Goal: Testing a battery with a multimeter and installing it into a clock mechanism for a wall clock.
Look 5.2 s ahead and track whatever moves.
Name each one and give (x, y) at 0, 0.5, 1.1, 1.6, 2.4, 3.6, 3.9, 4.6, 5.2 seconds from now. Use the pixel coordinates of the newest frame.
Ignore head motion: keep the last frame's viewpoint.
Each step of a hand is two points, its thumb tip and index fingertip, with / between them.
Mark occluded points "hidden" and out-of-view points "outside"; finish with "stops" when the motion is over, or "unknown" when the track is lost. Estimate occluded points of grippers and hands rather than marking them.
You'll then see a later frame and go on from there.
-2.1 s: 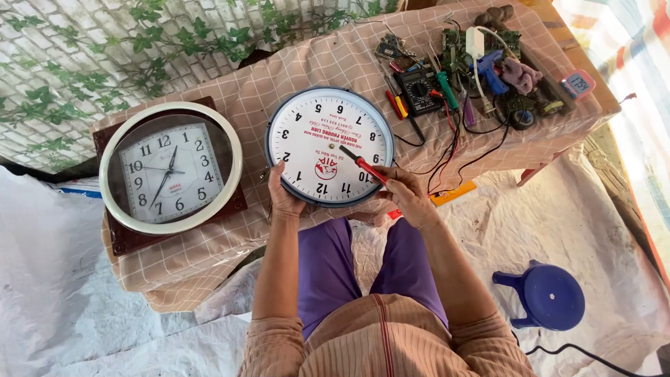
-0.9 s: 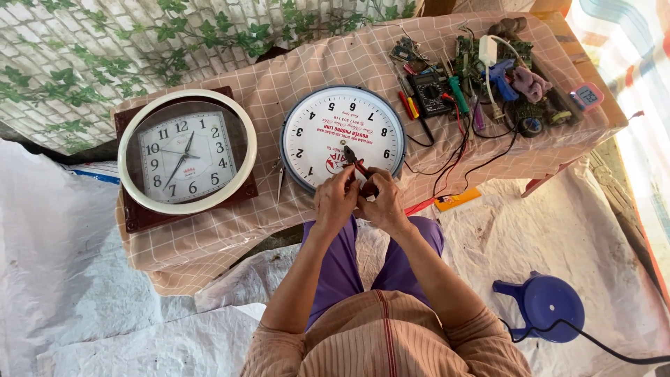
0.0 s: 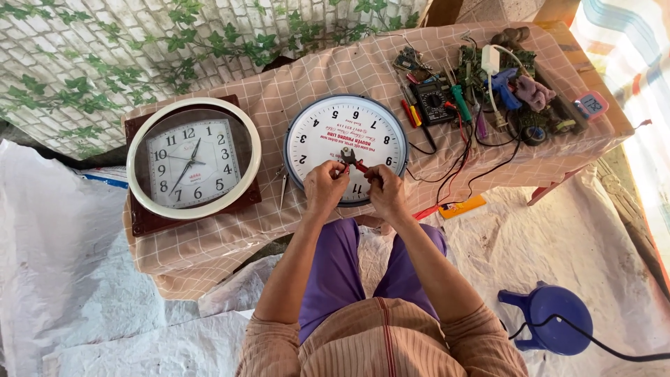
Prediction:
left hand: (345, 177)/(346, 170) (348, 179)/(350, 170) (358, 177)/(354, 167) (359, 175)/(355, 167) (349, 172)/(347, 163) (339, 167)/(336, 154) (338, 148)/(342, 141) (354, 177)/(347, 161) (353, 173)/(344, 162)
right hand: (375, 178)/(366, 174) (354, 181)/(357, 166) (352, 195)/(357, 166) (361, 188)/(360, 174) (379, 169)/(368, 161) (370, 181)/(365, 158) (381, 174)/(369, 162) (376, 171)/(368, 160) (382, 167)/(371, 158)

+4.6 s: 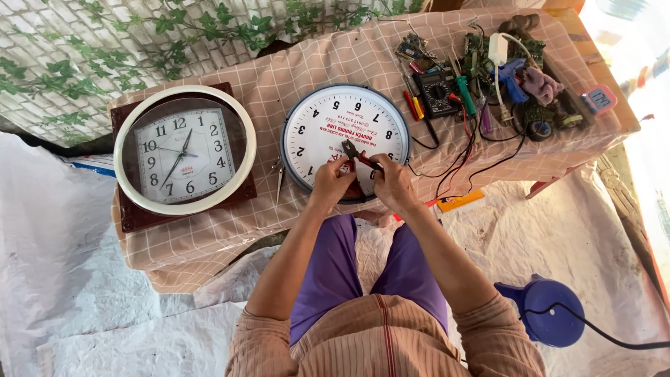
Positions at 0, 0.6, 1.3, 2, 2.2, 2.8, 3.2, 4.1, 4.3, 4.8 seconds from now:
red and black pliers: (356, 162) (356, 163) (356, 161) (360, 161) (361, 160) (381, 162) (387, 167) (395, 166) (393, 167) (390, 171)
left hand: (354, 177)/(346, 159) (353, 172)/(343, 160) (359, 171)/(348, 159) (330, 188)/(310, 163) (318, 185)/(302, 161) (304, 171)/(303, 147) (351, 151)/(356, 140) (350, 150)/(350, 143) (350, 149)/(349, 143) (345, 144)/(346, 145)
right hand: (377, 171)/(368, 160) (383, 168)/(372, 158) (365, 191)/(372, 163) (362, 191)/(375, 161) (370, 189)/(376, 157) (395, 176)/(389, 155) (406, 175)/(397, 163) (399, 182)/(410, 164) (399, 183)/(409, 165) (400, 183)/(401, 171)

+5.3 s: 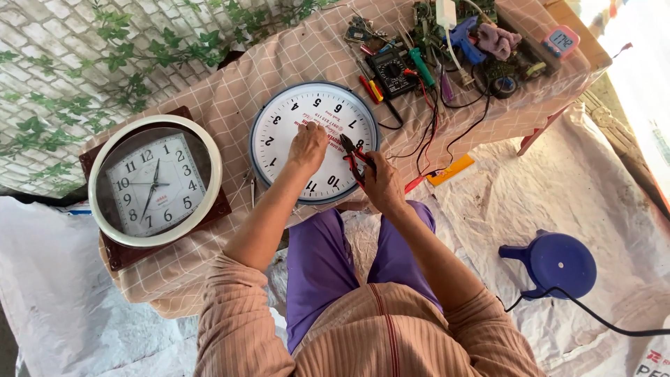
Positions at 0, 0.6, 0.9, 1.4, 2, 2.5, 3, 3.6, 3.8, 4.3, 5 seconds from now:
red and black pliers: (354, 156) (346, 132) (381, 112) (387, 109) (393, 121) stops
left hand: (315, 142)/(316, 139) (273, 170)/(242, 157) (277, 173)/(249, 161) (270, 173)/(242, 161) (269, 175)/(240, 161) (270, 175)/(241, 161) stops
right hand: (365, 168)/(365, 155) (358, 141)/(355, 134) (391, 127)/(390, 115) (392, 121)/(391, 112) (313, 143)/(317, 143) stops

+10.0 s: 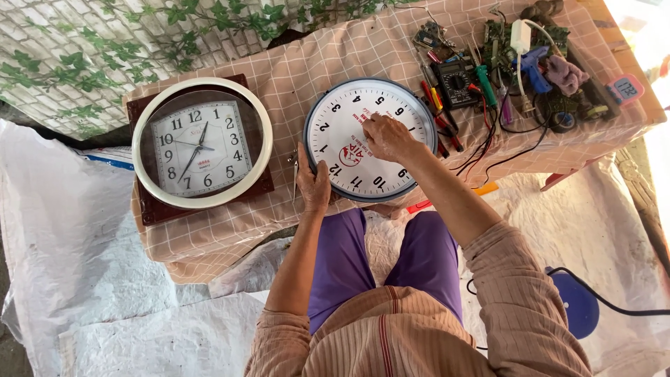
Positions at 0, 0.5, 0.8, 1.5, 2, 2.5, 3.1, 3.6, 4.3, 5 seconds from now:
left hand: (317, 162)/(296, 142) (321, 161)/(297, 142) (322, 162)/(297, 142) (321, 165)/(300, 144) (321, 162)/(298, 141) (321, 162)/(299, 141) (323, 163)/(299, 141) (323, 162)/(299, 140) (321, 162)/(298, 141) (360, 150)/(361, 144)
right hand: (369, 139)/(368, 137) (335, 136)/(333, 137) (313, 143)/(313, 140) (294, 128)/(291, 124) (378, 136)/(372, 129) (372, 137)/(370, 136) (370, 134)/(368, 135) (373, 142)/(374, 135) (373, 139)/(370, 134) (382, 139)/(376, 137)

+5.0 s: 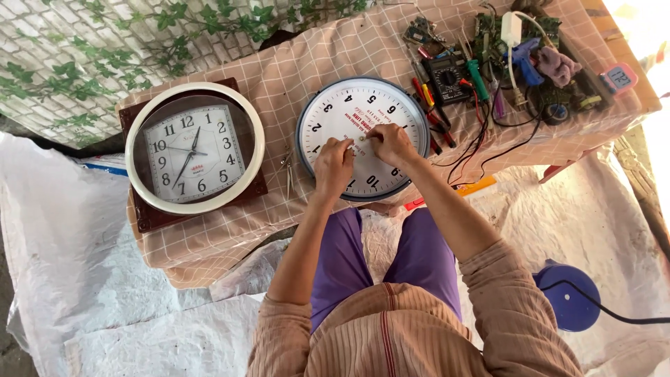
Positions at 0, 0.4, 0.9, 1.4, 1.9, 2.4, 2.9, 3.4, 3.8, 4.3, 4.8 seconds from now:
small brass washer: (363, 137) (360, 137) (361, 135) (361, 134) (360, 134) hidden hidden hidden (357, 131) (334, 156) (286, 148)
left hand: (351, 150)/(353, 144) (352, 143)/(358, 141) (358, 139)/(360, 140) (359, 139)/(359, 140) (354, 138)/(358, 135) (352, 142)/(359, 139) (355, 137)/(360, 137) (357, 138)/(361, 134) (354, 136)/(353, 125) (335, 157)/(335, 152) (287, 152)/(283, 150)
right hand: (373, 137)/(368, 136) (372, 138)/(365, 138) (375, 139)/(366, 138) (374, 141)/(366, 136) (369, 143)/(364, 133) (363, 139)/(362, 134) (365, 136)/(362, 133) (367, 134)/(366, 131) (361, 132)/(363, 132) (336, 156)/(337, 154) (340, 145)/(336, 144)

